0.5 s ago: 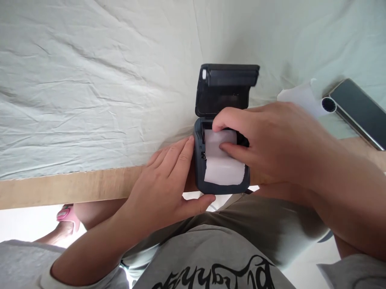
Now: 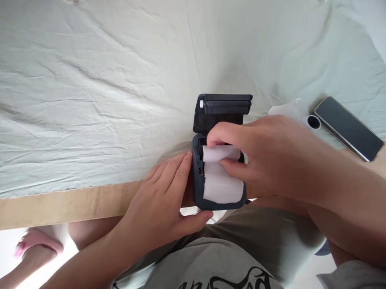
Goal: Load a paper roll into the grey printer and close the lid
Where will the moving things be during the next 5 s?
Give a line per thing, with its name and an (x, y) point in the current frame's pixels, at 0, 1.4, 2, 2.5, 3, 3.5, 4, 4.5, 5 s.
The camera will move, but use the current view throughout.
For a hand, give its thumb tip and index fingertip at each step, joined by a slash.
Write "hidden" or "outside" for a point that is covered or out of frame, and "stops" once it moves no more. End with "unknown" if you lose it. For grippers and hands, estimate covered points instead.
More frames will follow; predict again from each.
white paper roll with narrow core: (221, 155) (258, 142) stops
white paper roll with wide black core: (299, 117) (299, 117) (292, 129) (294, 131) (310, 172) (215, 158) (221, 167) (225, 186) (225, 186)
left hand: (208, 204)/(197, 151) (204, 199)/(198, 152) (208, 202)/(198, 150) (209, 205)/(201, 149) (207, 201)/(200, 151) (210, 203)/(197, 154) (205, 202)/(216, 182) (203, 200)/(216, 181) (204, 197)/(208, 167)
right hand: (229, 155)/(218, 150) (294, 124)/(318, 98) (275, 136)/(283, 112) (272, 138)/(285, 109) (269, 174)/(261, 151) (232, 153)/(233, 164) (240, 146)/(236, 128) (256, 170)/(237, 164) (243, 173)/(221, 165)

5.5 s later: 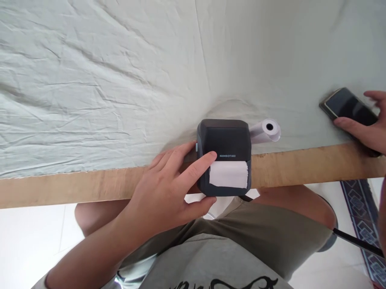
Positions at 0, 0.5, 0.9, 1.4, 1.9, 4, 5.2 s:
white paper roll with wide black core: (229, 173) (229, 173) (229, 173) (229, 173) (229, 173) hidden (308, 124)
black smartphone: (354, 114) (357, 116) (294, 75) (302, 80) stops
left hand: (205, 186)/(213, 155) (204, 185)/(212, 156) (205, 186)/(212, 156) (213, 189)/(203, 142) (204, 188)/(205, 145) (205, 184)/(200, 144) (205, 185)/(198, 144)
right hand: (320, 112)/(354, 106) (321, 111)/(370, 109) (280, 81)/(305, 87) (246, 173)/(254, 179) (237, 179)/(256, 172) unknown

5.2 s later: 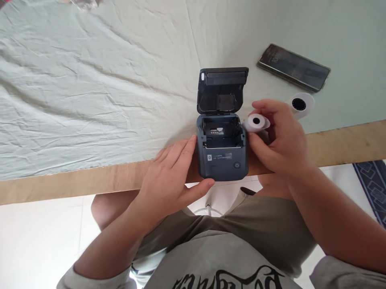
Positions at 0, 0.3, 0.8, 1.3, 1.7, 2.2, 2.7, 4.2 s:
white paper roll with narrow core: (255, 124) (254, 123) (264, 116) (226, 124) (220, 140) (223, 143) (224, 155) (224, 155)
left hand: (207, 174)/(198, 137) (210, 174)/(197, 136) (211, 174)/(199, 138) (213, 178)/(198, 138) (212, 179)/(209, 141) (204, 182)/(217, 166) (203, 180)/(214, 171) (201, 168)/(209, 144)
right hand: (249, 132)/(243, 110) (245, 132)/(237, 115) (252, 131)/(262, 106) (230, 126)/(226, 125) (223, 150)/(228, 160) (241, 135)/(245, 106) (261, 127)/(250, 94) (290, 201)/(287, 188)

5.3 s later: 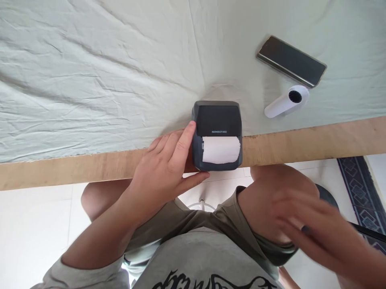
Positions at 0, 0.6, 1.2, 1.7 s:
left hand: (204, 165)/(200, 123) (202, 167)/(191, 118) (201, 170)/(197, 123) (211, 167)/(193, 96)
right hand: (272, 217)/(271, 224) (221, 118)/(211, 104) (218, 130)/(214, 105) (228, 119)/(223, 105)

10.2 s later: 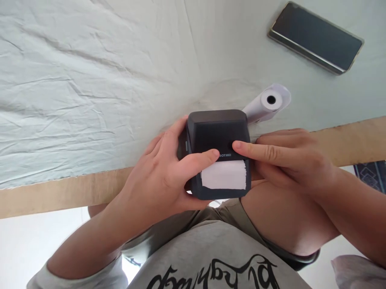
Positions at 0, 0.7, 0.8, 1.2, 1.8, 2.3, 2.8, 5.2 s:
grey label printer with hinged lid: (218, 153) (220, 152) (220, 152) (221, 147) (222, 148) (224, 146) (219, 148) (219, 151)
left hand: (206, 189)/(219, 152) (216, 197)/(199, 121) (216, 196)/(200, 120) (215, 188)/(200, 119) (213, 186)/(196, 126) (211, 184)/(200, 131) (205, 182)/(188, 124) (209, 186)/(190, 123)
right hand: (257, 146)/(230, 149) (250, 159)/(232, 122) (247, 159)/(231, 121) (244, 161)/(234, 115) (250, 155)/(231, 123) (250, 157)/(229, 126) (245, 149)/(236, 125) unknown

